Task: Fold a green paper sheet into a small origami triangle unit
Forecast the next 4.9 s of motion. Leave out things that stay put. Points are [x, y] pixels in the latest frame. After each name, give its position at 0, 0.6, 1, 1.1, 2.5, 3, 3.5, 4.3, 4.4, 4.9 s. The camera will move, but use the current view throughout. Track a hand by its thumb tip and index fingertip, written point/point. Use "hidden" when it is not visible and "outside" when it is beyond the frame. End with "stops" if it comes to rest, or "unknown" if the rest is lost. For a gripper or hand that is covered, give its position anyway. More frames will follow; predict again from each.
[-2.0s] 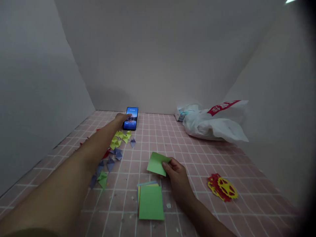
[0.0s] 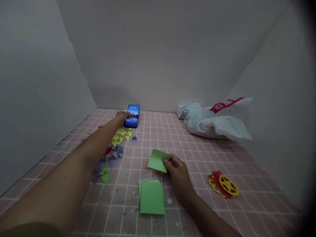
green paper sheet: [159, 161] [160, 164] [160, 166] [160, 166] [158, 168] [158, 168] [157, 172] stops
left hand: [131, 112]/[130, 114] [153, 143]/[152, 138] [154, 166]/[156, 154] [154, 165]/[157, 156] [155, 172]/[156, 169] [155, 169]/[154, 166] [155, 169]/[152, 166] [152, 170]/[152, 167] stops
right hand: [163, 159]/[163, 162] [163, 162]/[163, 164] [163, 165]/[162, 164] [163, 165]/[162, 164] [159, 169]/[157, 166] [161, 169]/[159, 163] [162, 171]/[161, 167] [162, 173]/[160, 167] [162, 173]/[161, 168] [164, 175]/[164, 172]

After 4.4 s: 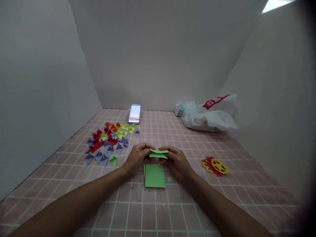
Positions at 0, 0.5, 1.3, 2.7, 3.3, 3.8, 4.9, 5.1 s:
green paper sheet: [159, 154] [159, 154] [160, 154] [156, 155] [157, 161] [155, 153] [159, 153] [160, 153]
left hand: [154, 151]/[154, 150] [154, 151]/[154, 150] [154, 152]/[154, 151] [157, 151]/[155, 154] [159, 156]/[157, 159] [158, 152]/[156, 155] [159, 156]/[155, 159] [159, 155]/[156, 156]
right hand: [163, 153]/[161, 150] [164, 154]/[164, 152] [166, 155]/[166, 154] [165, 153]/[162, 150] [159, 154]/[161, 160] [159, 155]/[161, 159] [160, 154]/[165, 157] [161, 153]/[165, 157]

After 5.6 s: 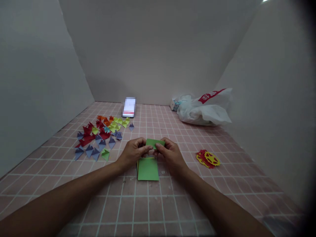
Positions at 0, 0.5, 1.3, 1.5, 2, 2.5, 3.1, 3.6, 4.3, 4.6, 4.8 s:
green paper sheet: [155, 144] [154, 144] [152, 147] [151, 147] [151, 148] [151, 145] [153, 147] [152, 149] [150, 151] stops

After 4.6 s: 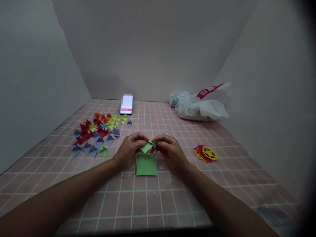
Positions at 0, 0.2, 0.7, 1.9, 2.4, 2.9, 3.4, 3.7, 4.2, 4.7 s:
green paper sheet: [147, 147] [146, 147] [149, 148] [146, 149] [148, 150] [148, 152] [155, 145] [153, 146] [152, 148] [151, 150]
left hand: [148, 143]/[148, 141] [148, 143]/[148, 141] [149, 144]/[148, 141] [150, 141]/[148, 139] [151, 143]/[150, 144] [152, 144]/[147, 150] [151, 145]/[151, 145] [151, 146]/[149, 147] stops
right hand: [156, 144]/[153, 141] [156, 145]/[153, 142] [154, 143]/[152, 141] [157, 145]/[153, 143] [152, 142]/[155, 149] [150, 143]/[154, 150] [152, 143]/[152, 151] [156, 139]/[154, 144] [152, 145]/[152, 144] [154, 146]/[152, 145]

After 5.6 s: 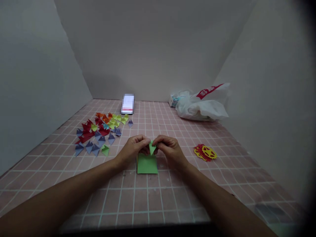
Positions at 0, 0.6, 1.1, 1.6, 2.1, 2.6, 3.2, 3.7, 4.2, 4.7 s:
right hand: [156, 145]/[154, 146] [157, 138]/[155, 137] [155, 139]/[155, 144] [155, 139]/[156, 145] [156, 138]/[155, 144] [155, 139]/[156, 144] [156, 138]/[157, 146] [156, 138]/[156, 142] [156, 138]/[155, 143] [154, 141]/[156, 146]

